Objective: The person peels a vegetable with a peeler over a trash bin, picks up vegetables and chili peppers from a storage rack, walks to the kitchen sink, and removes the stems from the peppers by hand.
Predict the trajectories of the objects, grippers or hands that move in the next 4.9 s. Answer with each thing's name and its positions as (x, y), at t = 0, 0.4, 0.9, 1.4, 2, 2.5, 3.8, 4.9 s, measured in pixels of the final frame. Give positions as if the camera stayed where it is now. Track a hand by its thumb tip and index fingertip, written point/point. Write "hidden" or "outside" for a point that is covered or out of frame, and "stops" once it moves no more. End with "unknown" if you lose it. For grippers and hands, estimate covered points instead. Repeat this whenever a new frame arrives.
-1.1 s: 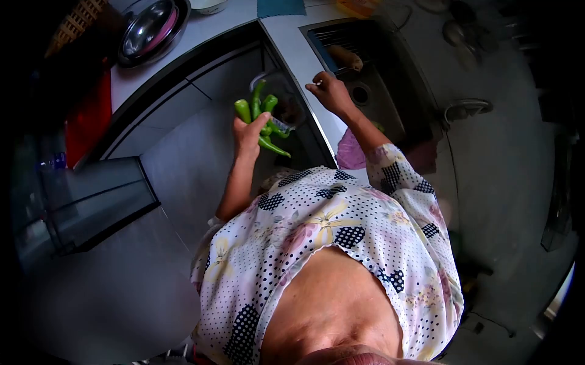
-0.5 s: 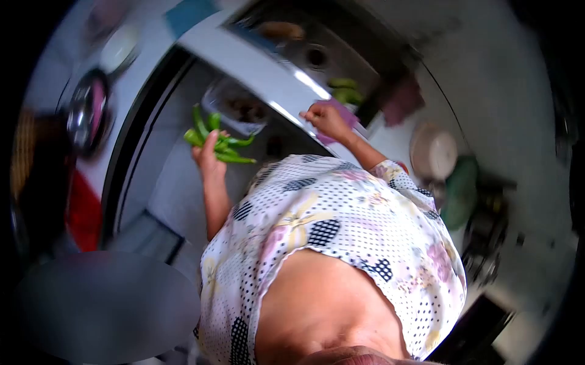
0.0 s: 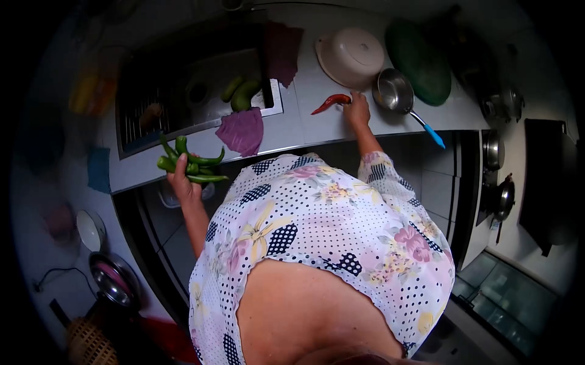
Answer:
bunch of green chili peppers: (187, 164) (205, 134) (193, 144) (192, 146) (195, 149) (176, 207) (201, 157) (180, 213)
red chili pepper: (333, 100) (270, 112) (210, 131) (212, 136) (214, 139) (177, 189) (223, 146) (188, 195)
left hand: (184, 156)/(181, 150) (211, 132)/(205, 121) (187, 139)/(183, 123) (189, 138)/(183, 126) (191, 143)/(186, 129) (166, 207)/(159, 204) (198, 147)/(196, 131) (167, 222)/(163, 198)
right hand: (347, 101)/(351, 95) (285, 103)/(284, 92) (198, 120)/(189, 110) (189, 116)/(189, 117) (189, 116)/(193, 117) (183, 144)/(182, 140) (226, 123)/(226, 123) (203, 127)/(209, 129)

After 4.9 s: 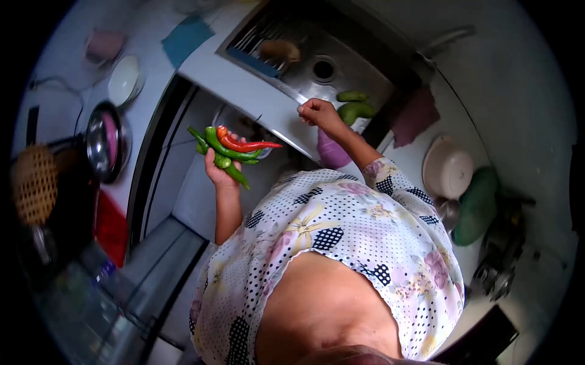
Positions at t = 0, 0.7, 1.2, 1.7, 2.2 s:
bunch of green chili peppers: (224, 153) (190, 157) (251, 133) (312, 105) (307, 99)
red chili pepper: (243, 146) (210, 145) (273, 139) (328, 111) (325, 106)
left hand: (207, 151)/(220, 130) (176, 156)/(185, 134) (243, 122)/(258, 113) (312, 83)/(321, 85) (308, 81)/(318, 83)
right hand: (300, 107)/(302, 113) (263, 155)/(253, 139) (348, 108)/(345, 112) (383, 71)/(385, 71) (360, 88)/(362, 93)

